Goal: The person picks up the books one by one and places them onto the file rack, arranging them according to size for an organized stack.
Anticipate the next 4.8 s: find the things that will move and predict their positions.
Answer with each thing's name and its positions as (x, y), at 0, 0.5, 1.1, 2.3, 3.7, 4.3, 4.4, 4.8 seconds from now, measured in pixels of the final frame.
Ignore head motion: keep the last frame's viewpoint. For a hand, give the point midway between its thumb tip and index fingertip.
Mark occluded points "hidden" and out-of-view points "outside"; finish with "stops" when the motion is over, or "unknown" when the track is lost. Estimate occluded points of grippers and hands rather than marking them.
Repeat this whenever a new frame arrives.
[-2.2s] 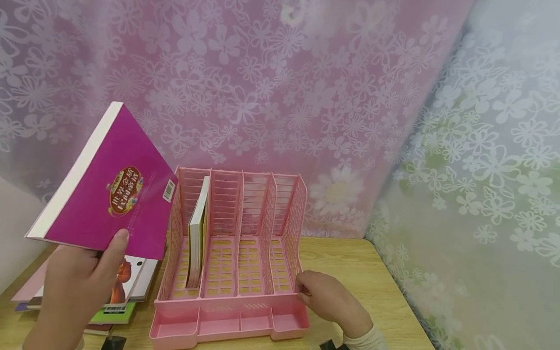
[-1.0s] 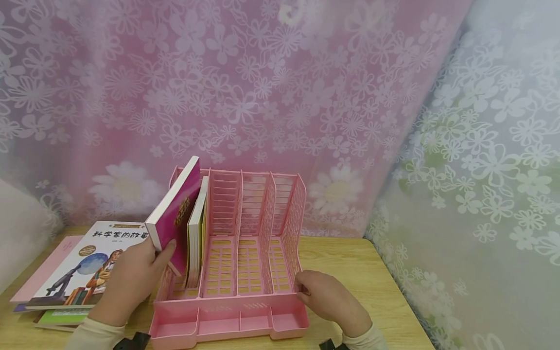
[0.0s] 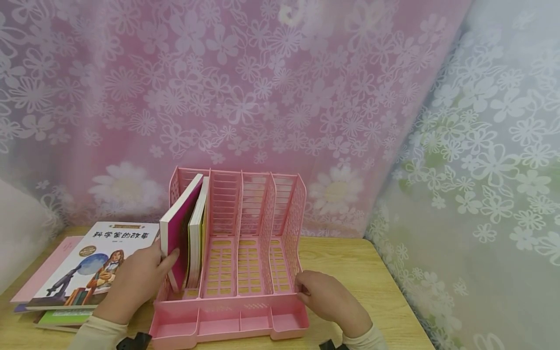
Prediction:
magenta book: (179, 228) (180, 234) (179, 236) (178, 243) (179, 235) (182, 231) (182, 231) (188, 231)
left hand: (184, 248) (184, 256) (186, 256) (192, 266) (183, 250) (186, 239) (184, 239) (191, 243)

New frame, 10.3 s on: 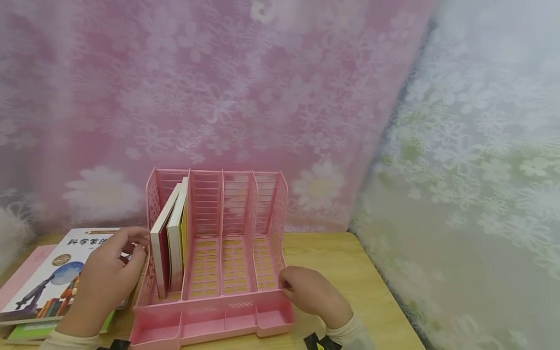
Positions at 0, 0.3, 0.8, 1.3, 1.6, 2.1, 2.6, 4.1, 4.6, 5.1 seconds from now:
left hand: (154, 237) (155, 238) (154, 237) (151, 238) (145, 236) (120, 239) (122, 259) (119, 287) stops

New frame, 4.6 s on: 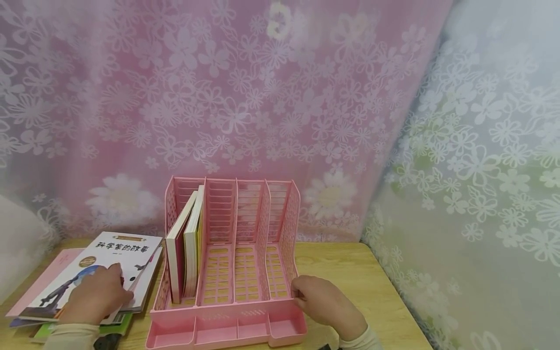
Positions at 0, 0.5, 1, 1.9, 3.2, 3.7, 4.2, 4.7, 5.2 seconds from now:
white illustrated book: (99, 273) (98, 273) (98, 273) (92, 269) (73, 227) (79, 218) (108, 220) (134, 221) (168, 220)
left hand: (133, 293) (135, 290) (136, 295) (130, 277) (82, 250) (86, 249) (109, 253) (140, 250) (171, 251)
right hand: (300, 299) (302, 299) (302, 300) (309, 288) stops

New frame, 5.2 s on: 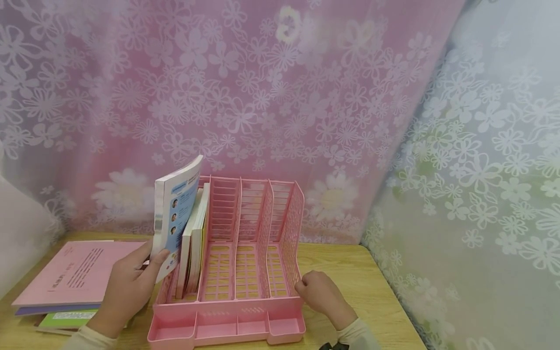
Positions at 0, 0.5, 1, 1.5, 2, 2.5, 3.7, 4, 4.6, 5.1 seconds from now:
white illustrated book: (175, 216) (179, 235) (176, 242) (176, 241) (174, 241) (177, 225) (182, 237) (183, 237) (184, 237) (185, 233)
left hand: (175, 246) (183, 251) (184, 245) (184, 251) (183, 248) (178, 251) (189, 253) (191, 262) (196, 256) (195, 249)

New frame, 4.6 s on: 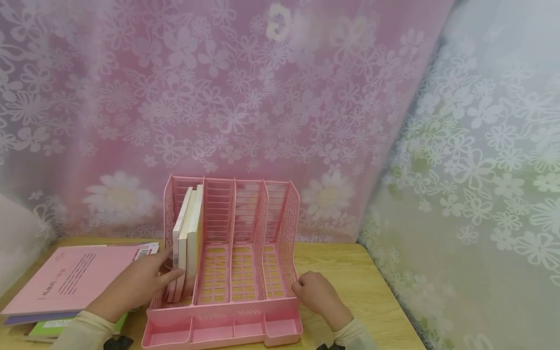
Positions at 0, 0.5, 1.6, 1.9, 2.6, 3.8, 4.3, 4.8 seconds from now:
light pink book: (80, 279) (80, 279) (80, 279) (80, 279) (83, 277) (87, 276) (98, 277) hidden
left hand: (190, 259) (189, 252) (178, 257) (158, 259) (126, 276) (138, 294) (121, 306) unknown
right hand: (306, 289) (305, 285) (304, 283) (304, 278) (302, 272) stops

